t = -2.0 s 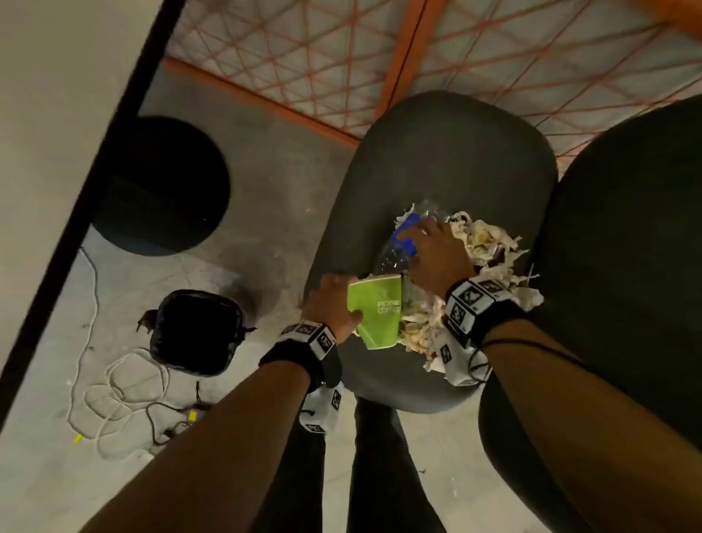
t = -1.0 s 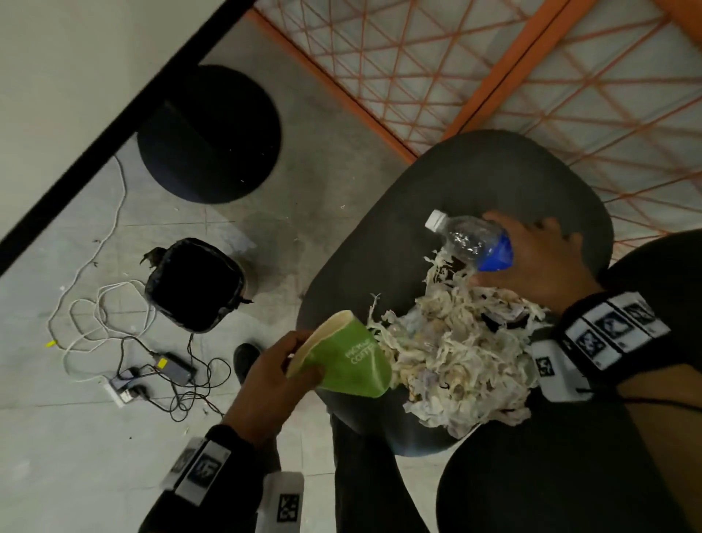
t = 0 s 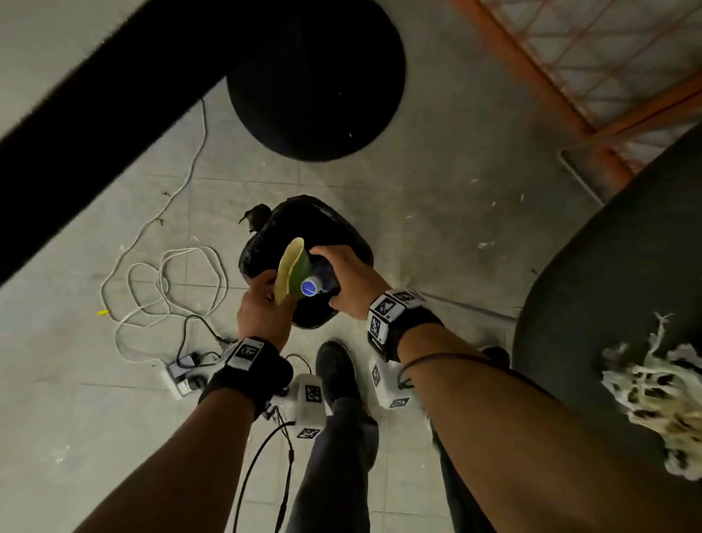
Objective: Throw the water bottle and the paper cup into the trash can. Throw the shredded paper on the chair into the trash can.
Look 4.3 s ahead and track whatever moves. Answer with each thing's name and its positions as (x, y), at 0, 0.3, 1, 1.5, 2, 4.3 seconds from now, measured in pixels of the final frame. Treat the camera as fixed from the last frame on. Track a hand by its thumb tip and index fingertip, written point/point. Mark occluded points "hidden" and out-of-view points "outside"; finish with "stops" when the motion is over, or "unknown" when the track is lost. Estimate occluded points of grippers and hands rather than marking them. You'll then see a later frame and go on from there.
green paper cup: (293, 271) (345, 263) stops
clear water bottle with blue label: (318, 281) (357, 292) hidden hidden hidden hidden
large bunch of white shredded paper: (664, 401) (664, 401) (681, 401) (669, 402) (665, 378) hidden
left hand: (299, 295)/(278, 276) (345, 337)/(340, 317) outside outside outside unknown
right hand: (335, 302)/(315, 254) (378, 325)/(374, 289) outside outside outside unknown

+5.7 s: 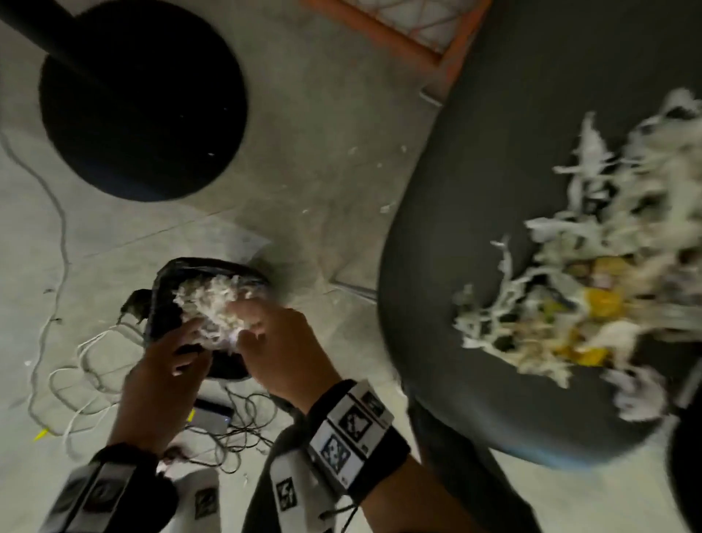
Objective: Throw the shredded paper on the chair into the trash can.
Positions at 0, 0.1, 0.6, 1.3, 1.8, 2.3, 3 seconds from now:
bunch of shredded paper with yellow wrapper: (587, 313) (587, 313) (587, 313) (626, 294) outside outside outside

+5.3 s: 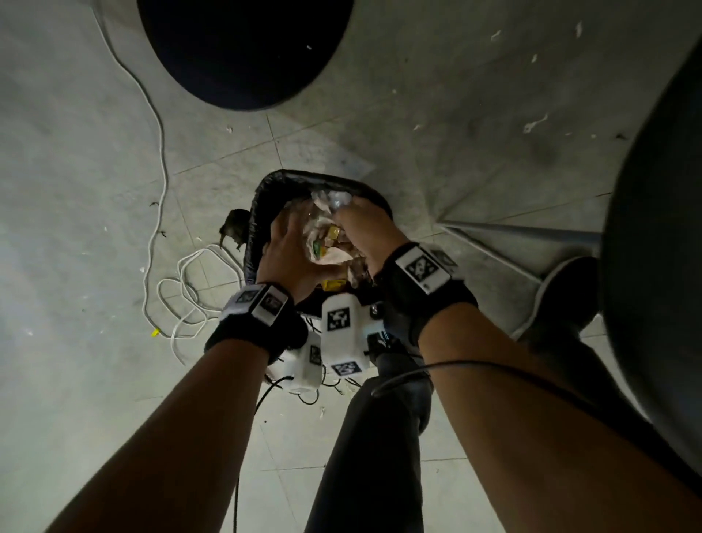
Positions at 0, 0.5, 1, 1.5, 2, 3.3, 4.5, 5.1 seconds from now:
left hand: (344, 269)/(308, 202) (335, 327)/(343, 282) outside outside unknown
right hand: (328, 210)/(324, 213) (445, 245)/(399, 226) outside outside unknown

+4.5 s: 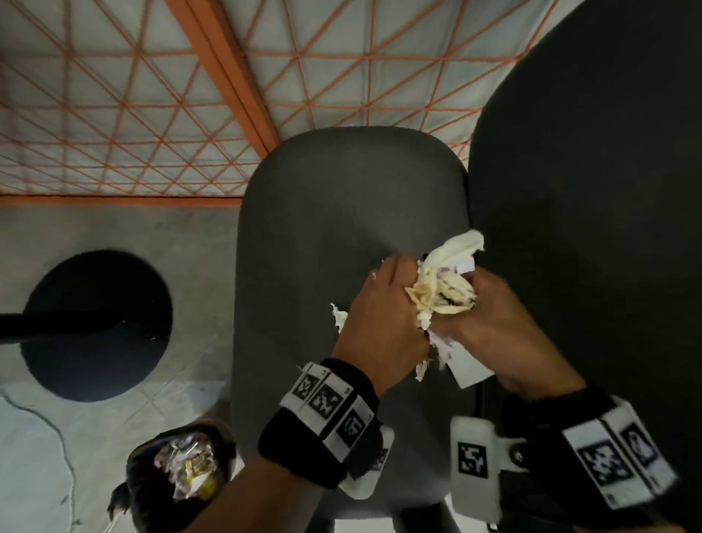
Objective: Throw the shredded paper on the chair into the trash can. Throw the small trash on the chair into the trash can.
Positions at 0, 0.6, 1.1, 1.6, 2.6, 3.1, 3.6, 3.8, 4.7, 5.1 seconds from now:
bunch of cream shredded paper: (443, 286) (122, 499) (174, 461) (179, 457) (194, 472) stops
crumpled white paper scraps: hidden (348, 327) (348, 327) (348, 327) (348, 327) (354, 349) (405, 411) (427, 418) (446, 419) (450, 429)
left hand: (434, 325)/(433, 285) (156, 526)/(116, 509) (195, 480)/(165, 464) (204, 487)/(175, 461) (307, 425)/(313, 396) (352, 355)/(356, 335) (402, 419)/(408, 407) (442, 425)/(449, 401) (478, 299)/(478, 300) (464, 409)/(468, 400)
right hand: (420, 318)/(417, 287) outside (174, 485)/(175, 456) (178, 468)/(183, 438) (362, 433)/(356, 426) (373, 424)/(366, 429) (409, 382)/(401, 384) (429, 375)/(418, 374) (463, 376)/(451, 391) (480, 358)/(436, 349)

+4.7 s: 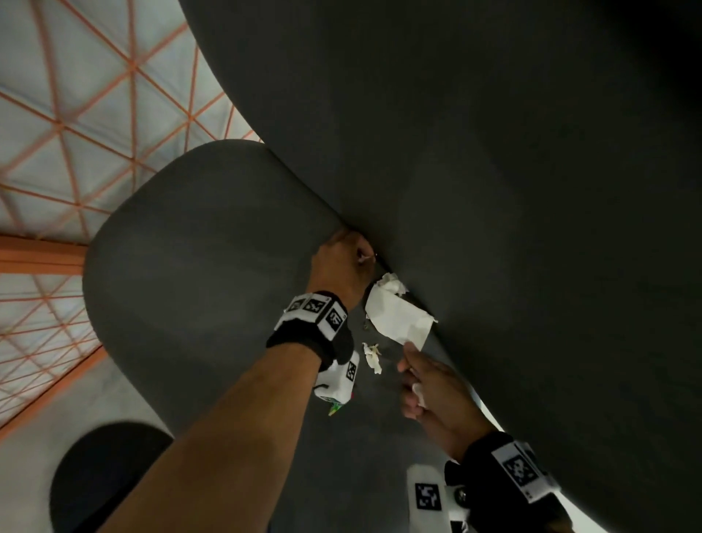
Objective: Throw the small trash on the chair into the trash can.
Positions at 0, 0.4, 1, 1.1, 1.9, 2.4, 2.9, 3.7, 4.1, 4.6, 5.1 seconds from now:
white paper napkin piece: (398, 315) (398, 315) (410, 314) (409, 317) (419, 385) (433, 401) (414, 415) (440, 417) (434, 411) (448, 419) (442, 413)
curved white paper strip: (332, 343) (332, 343) (332, 343) (332, 343) (332, 343) (364, 366) hidden hidden hidden hidden hidden
crumpled white paper scraps: (419, 395) (428, 404) (442, 419) hidden hidden hidden hidden hidden hidden hidden hidden
left hand: (370, 258)/(371, 259) (413, 388)/(412, 376) (414, 323)/(392, 286) (408, 319)/(393, 296) (423, 433)/(419, 432) (356, 374)/(361, 357) (412, 414)/(417, 410) (381, 357)/(375, 325) (423, 389)/(423, 388) (428, 359)/(426, 373) (368, 330)/(377, 324)
right hand: (405, 344)/(402, 368) (400, 322)/(359, 342) (422, 351)/(436, 384) (426, 348)/(435, 383) (390, 366)/(381, 366) (402, 366)/(417, 392) (387, 362)/(368, 374) (409, 387)/(426, 391) (418, 354)/(396, 371) (431, 370)/(420, 372) (412, 378)/(430, 387)

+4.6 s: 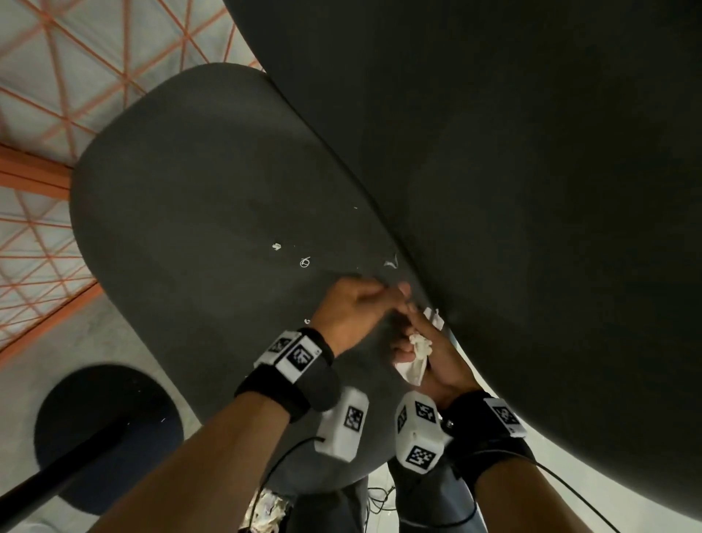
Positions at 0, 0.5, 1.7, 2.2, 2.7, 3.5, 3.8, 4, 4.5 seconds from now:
white paper napkin piece: (420, 348) (416, 347) (382, 336) (374, 358) (386, 357) (373, 361) (349, 378) (320, 404) (372, 364)
left hand: (406, 293)/(404, 308) (352, 269)/(362, 265) (373, 344)/(374, 336) (379, 361)/(358, 334) (327, 341)/(323, 313) (357, 363)/(355, 355) (342, 384)/(309, 380) (319, 415)/(291, 409) (251, 371)/(252, 375)
right hand: (408, 303)/(398, 308) (391, 315)/(407, 324) (367, 284)/(364, 313) (345, 324)/(333, 321) (362, 355)/(379, 339) (348, 318)/(341, 337) (312, 354)/(313, 348) (284, 399)/(311, 389) (347, 354)/(357, 341)

